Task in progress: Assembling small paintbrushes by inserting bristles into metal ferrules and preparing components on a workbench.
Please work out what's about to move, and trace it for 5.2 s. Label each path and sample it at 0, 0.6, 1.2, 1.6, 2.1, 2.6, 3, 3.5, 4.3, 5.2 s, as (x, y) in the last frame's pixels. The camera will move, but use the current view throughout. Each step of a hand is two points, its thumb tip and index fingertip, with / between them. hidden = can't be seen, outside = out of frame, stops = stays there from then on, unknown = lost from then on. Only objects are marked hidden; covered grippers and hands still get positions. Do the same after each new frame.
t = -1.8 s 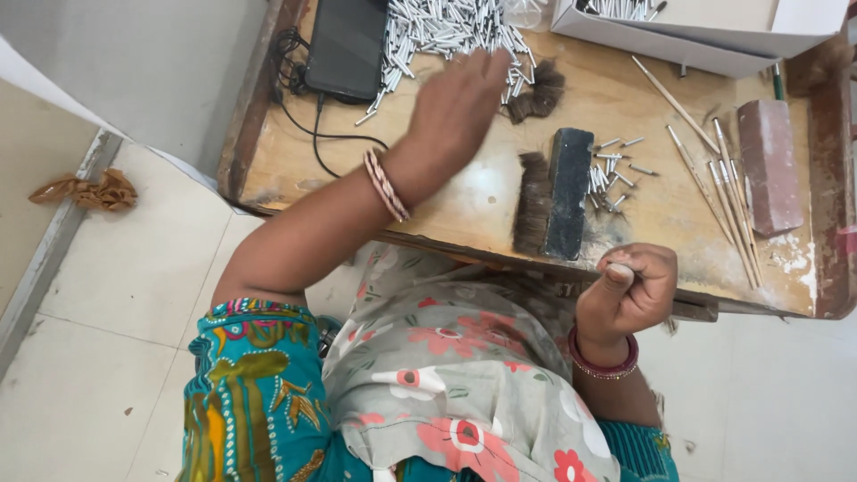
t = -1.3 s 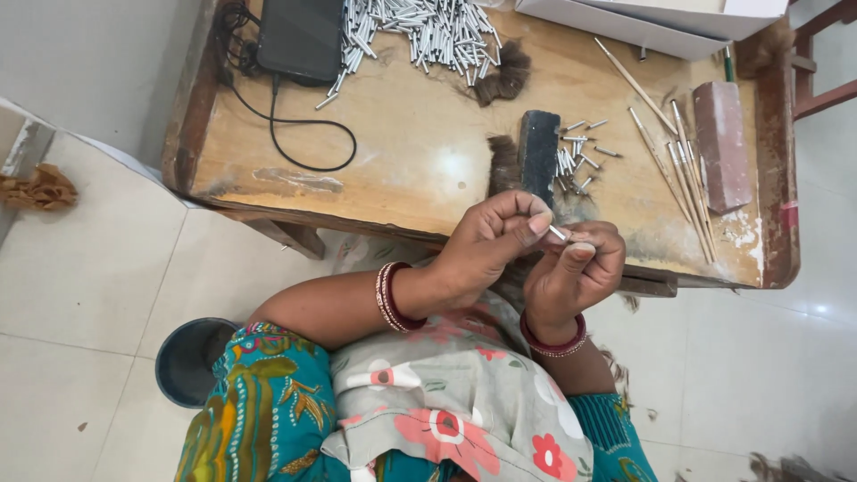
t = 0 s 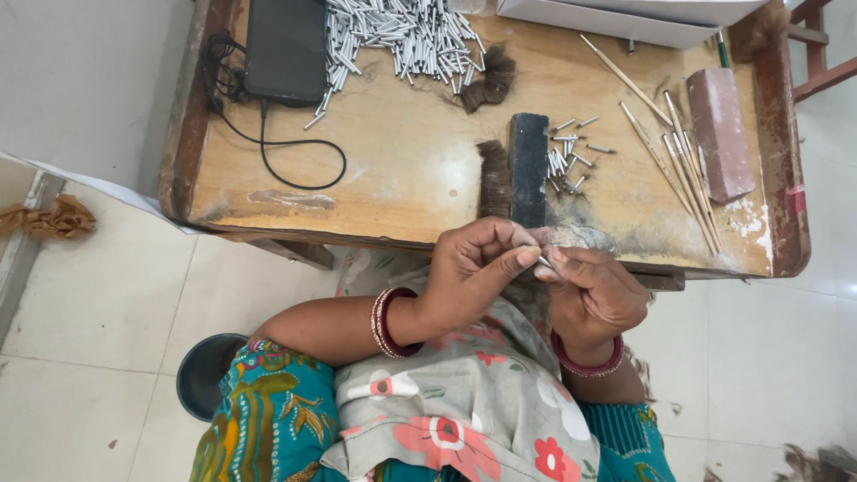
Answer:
left hand: (527, 252)/(534, 252) (500, 206)/(476, 141) (478, 214)/(474, 157) (482, 239)/(485, 209) (497, 248)/(492, 214) (524, 259)/(518, 256) (530, 256)/(520, 257) (442, 135)/(452, 116) (532, 201)/(538, 188) (532, 251)/(539, 249)
right hand: (549, 255)/(559, 256) (560, 200)/(586, 182) (506, 237)/(513, 224) (498, 228)/(507, 229) (542, 246)/(554, 242) (535, 259)/(541, 260) (525, 273)/(540, 241) (569, 249)/(572, 245) (570, 259)/(574, 250) (533, 264)/(560, 253)

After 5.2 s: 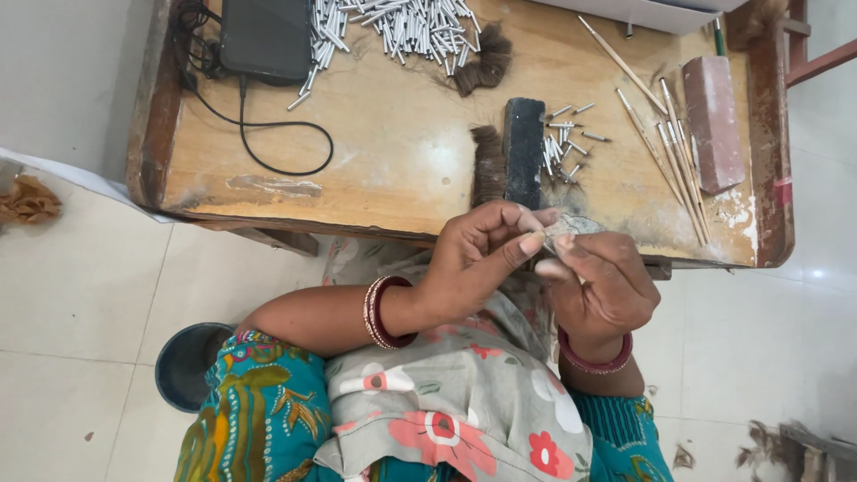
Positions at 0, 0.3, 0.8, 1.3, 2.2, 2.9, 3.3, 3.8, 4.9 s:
left hand: (533, 242)/(540, 239) (533, 246)/(540, 243) (528, 252)/(540, 246) (527, 250)/(529, 258) (509, 242)/(512, 155) (478, 228)/(479, 186) (484, 224)/(477, 214) (527, 239)/(515, 241) (341, 25)/(339, 21)
right hand: (535, 255)/(563, 244) (560, 254)/(576, 257) (552, 250)/(565, 253) (541, 245)/(551, 253) (520, 228)/(535, 207) (494, 213)/(503, 220) (503, 212)/(511, 211) (539, 239)/(550, 243) (569, 248)/(576, 237)

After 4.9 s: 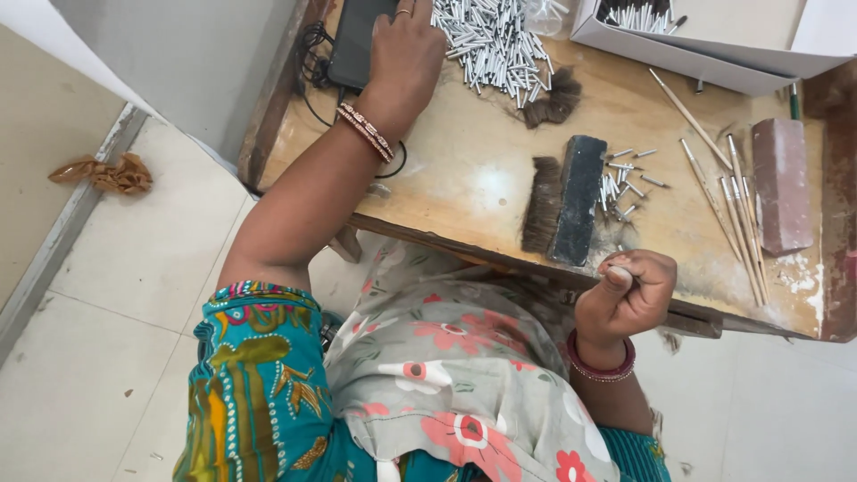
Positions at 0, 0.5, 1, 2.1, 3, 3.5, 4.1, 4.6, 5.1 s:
small metal ferrule: hidden hidden (604, 253) (602, 272) (592, 278) hidden hidden hidden hidden
left hand: (427, 50)/(426, 47) (447, 35)/(457, 21) (586, 240)/(592, 239) (583, 264)/(590, 258) (576, 272)/(580, 271) (551, 248)/(562, 186) (541, 224)/(530, 165) (525, 247)/(530, 222) (534, 245)/(531, 221)
right hand: (617, 273)/(624, 266) (623, 280)/(633, 273) (628, 275)/(627, 265) (609, 278)/(629, 279) (597, 273)/(607, 280) (616, 221)/(635, 219) (552, 256)/(570, 245) (542, 238)/(548, 240) (586, 249)/(597, 246)

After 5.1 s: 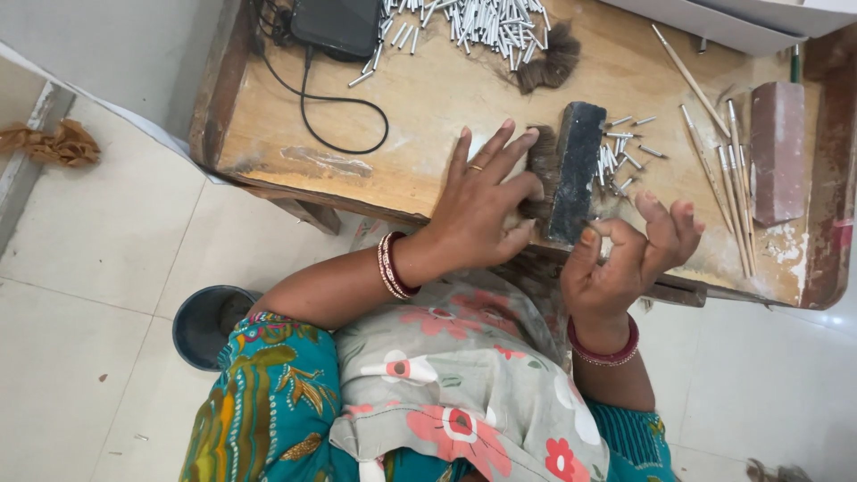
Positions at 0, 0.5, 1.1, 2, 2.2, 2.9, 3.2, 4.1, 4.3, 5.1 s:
thin wooden stick: (704, 163) (704, 163) (704, 163) (704, 163) (704, 163) (704, 163) (704, 163) (704, 163) (704, 163) (639, 225)
small metal ferrule: hidden hidden hidden hidden hidden (607, 243) (603, 253) (590, 262) (581, 260) (544, 174)
left hand: (529, 225)/(527, 200) (571, 256)/(562, 254) (575, 255)/(566, 260) (410, 21)/(401, 4) (434, 30)/(437, 16) (594, 228)/(602, 226) (592, 244)/(595, 241) (586, 256)/(591, 255) (579, 256)/(585, 255) (545, 183)/(552, 177)
right hand: (584, 230)/(594, 225) (579, 254)/(584, 246) (567, 267)/(580, 246) (710, 288)/(708, 272) (706, 286)/(707, 272) (635, 268)/(635, 253) (617, 261)/(632, 267) (601, 260)/(617, 262) (592, 261)/(606, 258) (654, 233)/(662, 233)

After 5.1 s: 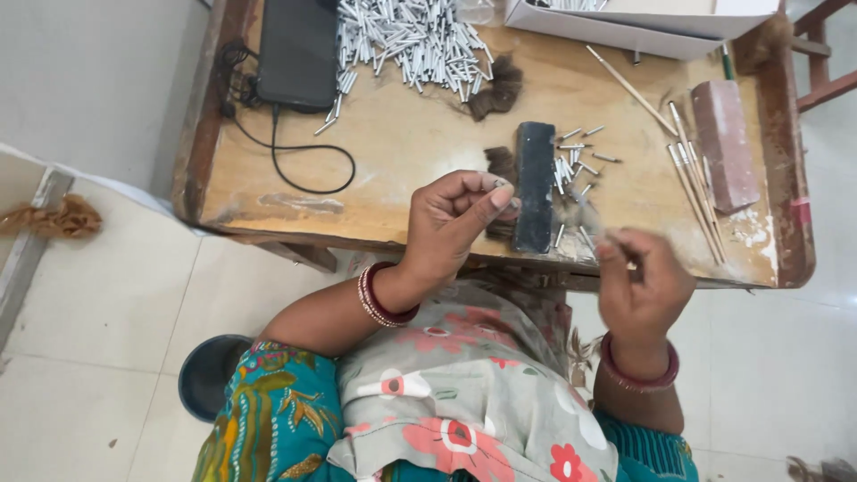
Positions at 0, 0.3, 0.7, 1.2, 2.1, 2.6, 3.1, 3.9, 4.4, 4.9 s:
thin wooden stick: (596, 225) (551, 244) (548, 245) (600, 315) (599, 336) (602, 242) (606, 290) (547, 248) (583, 295) (599, 331)
small metal ferrule: (587, 240) (587, 240) (587, 240) (587, 240) (587, 240) hidden hidden (507, 206) (537, 247) (540, 274)
small metal ferrule: (503, 189) (502, 191) (504, 198) (542, 252) (548, 262) (646, 184) stops
left hand: (500, 197)/(507, 190) (495, 199)/(501, 193) (501, 207)/(503, 203) (538, 271)/(542, 261) (544, 281)/(542, 278) (509, 197)/(504, 173) (549, 270)/(551, 254) (504, 213)/(506, 210) (531, 256)/(531, 250) (526, 252)/(529, 257)
right hand: (610, 231)/(618, 230) (572, 262)/(581, 260) (564, 260)/(572, 262) (548, 279)/(560, 264) (548, 299)/(554, 288) (593, 239)/(600, 231) (556, 278)/(575, 257) (565, 257)/(575, 251) (548, 277)/(558, 261) (545, 287)/(557, 281)

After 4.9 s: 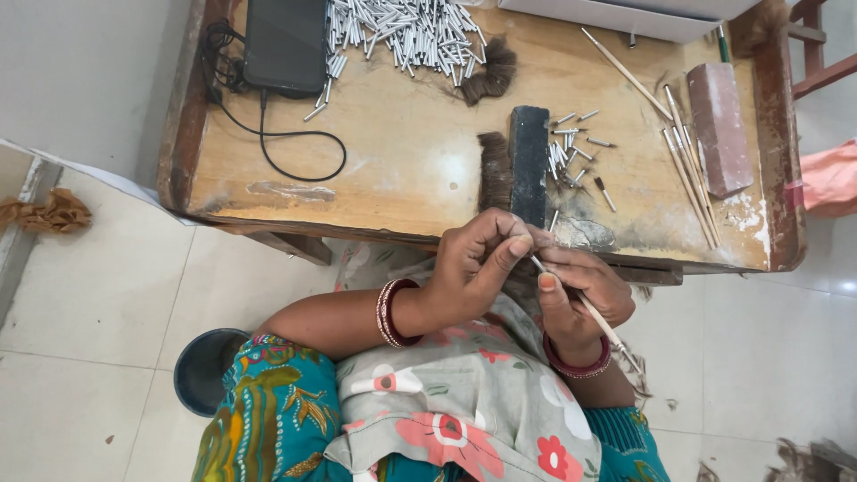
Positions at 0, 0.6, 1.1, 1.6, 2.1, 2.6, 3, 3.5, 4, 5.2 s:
thin wooden stick: (597, 319) (589, 279) (653, 153) (599, 238) (548, 231) (543, 231) (555, 249) (587, 297) (587, 323) (611, 224)
small metal ferrule: hidden hidden hidden hidden (498, 183) (497, 190) (487, 188) (535, 256) (534, 238) (629, 174)
small metal ferrule: (537, 262) (550, 239) (593, 209) (636, 178) stops
left hand: (523, 240)/(526, 245) (536, 243)/(534, 216) (480, 167)/(478, 149) (525, 203)/(528, 193) (494, 187)/(499, 182) (497, 194)/(499, 192) (493, 197)/(492, 200) (523, 241)/(526, 243) (535, 256)/(540, 255) (524, 213)/(527, 198)
right hand: (543, 276)/(554, 269) (566, 251)/(574, 244) (633, 172)/(648, 167) (572, 198)/(605, 187) (553, 240)/(562, 223) (547, 238)/(557, 226) (539, 240)/(557, 227) (543, 268)/(552, 259) (545, 274)/(548, 267) (587, 213)/(598, 211)

